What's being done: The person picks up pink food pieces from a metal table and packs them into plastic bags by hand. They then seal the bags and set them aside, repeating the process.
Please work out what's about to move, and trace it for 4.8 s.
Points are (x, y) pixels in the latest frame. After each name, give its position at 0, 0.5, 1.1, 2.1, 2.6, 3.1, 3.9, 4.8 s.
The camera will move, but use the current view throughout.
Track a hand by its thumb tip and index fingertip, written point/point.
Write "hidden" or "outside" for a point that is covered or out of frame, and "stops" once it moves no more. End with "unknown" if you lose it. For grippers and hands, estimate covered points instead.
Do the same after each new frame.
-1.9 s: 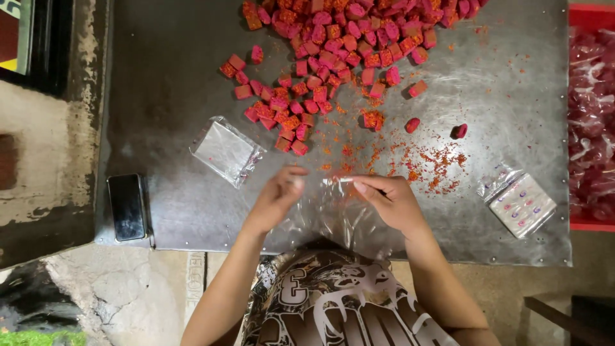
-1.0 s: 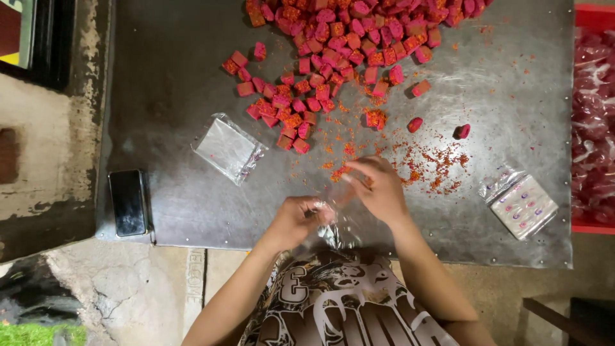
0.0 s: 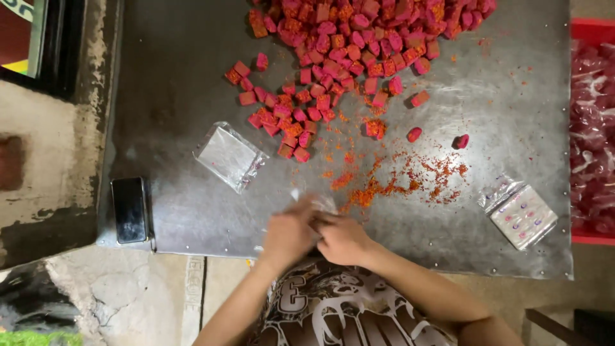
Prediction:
clear plastic bag: (315, 203) (278, 208) (306, 206) (324, 197) (319, 186) (327, 228) (326, 169) (318, 220)
handful of pink food pieces: (313, 102) (319, 104) (319, 145) (334, 190) (319, 189) (325, 238) (322, 167) (319, 226)
left hand: (306, 228)/(314, 199) (259, 221)/(265, 193) (286, 216)/(298, 191) (317, 208)/(324, 168) (314, 203)/(319, 166) (315, 224)/(318, 206) (314, 200)/(317, 207) (315, 209)/(319, 177)
right hand: (322, 238)/(320, 234) (313, 141)/(306, 110) (314, 157)/(317, 136) (353, 173)/(329, 174) (330, 210)/(325, 190) (335, 207)/(343, 207) (348, 195)/(342, 197) (320, 197)/(319, 195)

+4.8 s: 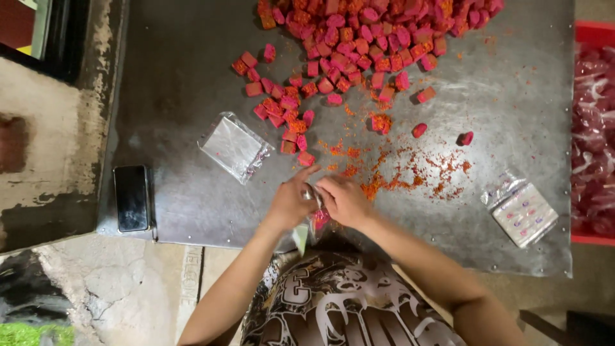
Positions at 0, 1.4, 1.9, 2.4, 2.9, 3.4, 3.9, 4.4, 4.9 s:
clear plastic bag: hidden (328, 207) (320, 204) (324, 222) (350, 203) (339, 198) (348, 209) (351, 213) (337, 201)
left hand: (316, 202)/(321, 170) (328, 173)/(319, 163) (316, 182)/(309, 180) (331, 188)/(311, 202) (332, 207)/(326, 188) (331, 188)/(329, 190) (313, 191)/(316, 187) (336, 199)/(335, 196) (332, 204)/(327, 202)
right hand: (322, 190)/(320, 188) (370, 197)/(376, 172) (346, 191)/(336, 184) (334, 197)/(337, 205) (361, 184)/(359, 184) (352, 185)/(356, 187) (361, 192)/(361, 189) (361, 189)/(364, 189) (344, 199)/(338, 193)

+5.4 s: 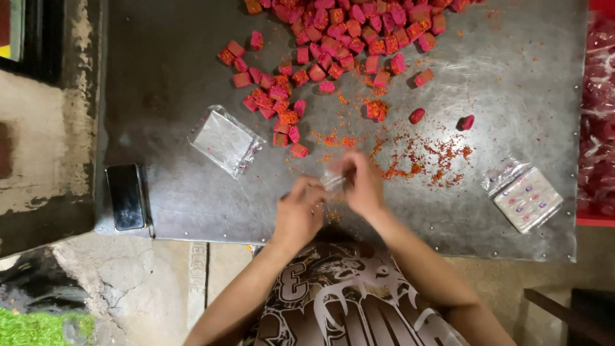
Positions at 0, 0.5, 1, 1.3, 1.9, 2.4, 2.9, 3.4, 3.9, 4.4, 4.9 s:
clear plastic bag: (331, 183) (297, 214) (266, 194) (284, 197) (328, 182) (324, 184) (329, 190) (328, 207) (321, 208) (320, 202) (336, 220)
handful of pink food pieces: (289, 139) (289, 139) (282, 133) (295, 139) (344, 201) (319, 183) (327, 198) (328, 214) (319, 213) (329, 220) (339, 227)
left hand: (314, 202)/(321, 195) (296, 234)/(291, 199) (255, 216)/(257, 184) (274, 214)/(282, 188) (326, 207)/(339, 168) (309, 189)/(314, 164) (311, 189)/(313, 187) (311, 202)/(314, 207) (316, 188)/(315, 191) (315, 200)/(321, 184) (339, 215)/(329, 202)
right hand: (336, 178)/(344, 161) (296, 236)/(297, 227) (273, 147)/(278, 124) (288, 150)/(294, 133) (350, 181)/(337, 185) (329, 206)/(335, 196) (334, 168)/(336, 165) (356, 190)/(350, 191) (343, 196)/(339, 199) (321, 190)/(321, 189) (327, 192)/(330, 198)

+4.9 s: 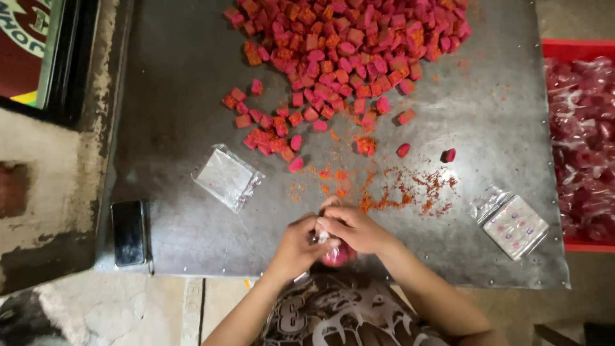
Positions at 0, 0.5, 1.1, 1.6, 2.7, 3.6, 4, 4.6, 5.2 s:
clear plastic bag: (333, 250) (456, 182) hidden hidden hidden hidden hidden hidden hidden
clear plastic bag: hidden (326, 260) (333, 261) (344, 228) (308, 253) (289, 237) (273, 217) (296, 219) (277, 251)
handful of pink food pieces: (335, 255) (455, 184) hidden hidden hidden hidden hidden hidden hidden
left hand: (335, 245)/(326, 234) (330, 243)/(313, 244) (313, 243)/(296, 246) (314, 239)/(313, 217) (289, 258)/(287, 256) (298, 252)/(288, 254) (271, 242)/(268, 244) (290, 255)/(297, 248) (265, 262)/(258, 238)
right hand: (323, 223)/(327, 229) (455, 167)/(446, 170) (337, 237)/(333, 239) (355, 215)/(357, 219) (297, 236)/(310, 240) (298, 242)/(298, 241) (302, 230)/(298, 228) (311, 219)/(307, 207) (287, 230)/(283, 223)

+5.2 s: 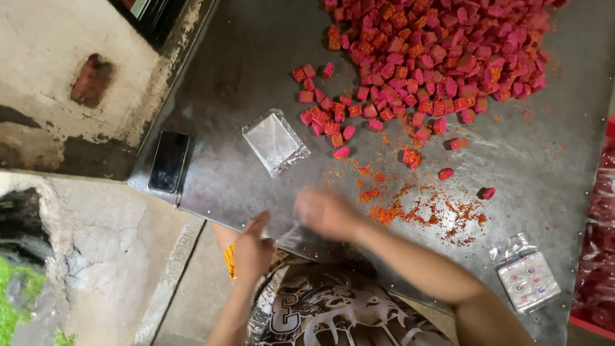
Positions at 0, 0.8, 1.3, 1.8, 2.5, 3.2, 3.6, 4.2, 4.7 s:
clear plastic bag: (283, 234) (291, 235) (303, 209) (326, 216) (319, 211) (314, 216) (322, 236) (325, 212) (318, 232)
handful of pink food pieces: (336, 132) (323, 154) (343, 205) (339, 218) (317, 210) (308, 213) (320, 243) (324, 208) (318, 228)
left hand: (269, 240)/(270, 215) (276, 242)/(278, 219) (295, 205)/(304, 183) (313, 230)/(330, 194) (296, 222)/(311, 199) (307, 219)/(305, 208) (305, 237)/(312, 212) (310, 217)/(317, 220) (305, 207)/(303, 216)
right hand: (304, 216)/(302, 208) (317, 166)/(324, 157) (351, 190)/(335, 190) (349, 201)/(333, 202) (330, 223)/(328, 216) (334, 221)/(341, 220) (330, 221)/(337, 221) (338, 211)/(331, 211) (333, 213)/(328, 215)

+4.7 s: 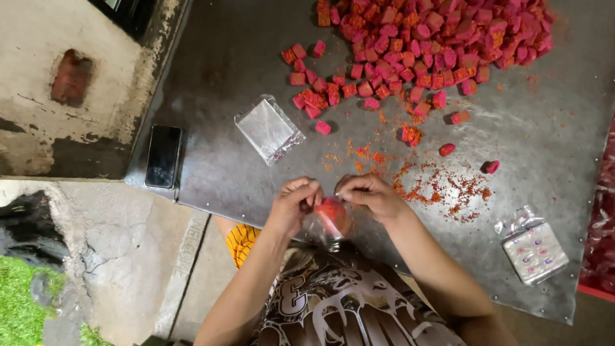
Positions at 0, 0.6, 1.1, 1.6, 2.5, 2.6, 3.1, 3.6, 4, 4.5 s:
clear plastic bag: (331, 217) (333, 207) (340, 236) (525, 180) hidden hidden hidden hidden hidden hidden
clear plastic bag: hidden hidden hidden (311, 217) (339, 209) (343, 209) (341, 211) (344, 218) (326, 199) (313, 208)
handful of pink food pieces: (331, 213) (335, 228) (340, 240) (525, 182) hidden hidden hidden hidden hidden hidden
left hand: (316, 192)/(314, 201) (322, 206)/(332, 190) (347, 216)/(343, 212) (283, 177)/(292, 164) (325, 217)/(322, 183) (335, 226)/(325, 182) (318, 201)/(312, 202) (323, 223)/(322, 221) (317, 213)/(312, 213) (286, 216)/(298, 201)
right hand: (346, 197)/(340, 199) (327, 197)/(325, 199) (348, 202)/(340, 205) (540, 182)/(532, 184) (371, 191)/(366, 192) (371, 193)/(366, 193) (382, 191)/(377, 195) (369, 192)/(372, 188) (341, 205)/(339, 207) (327, 205)/(320, 188)

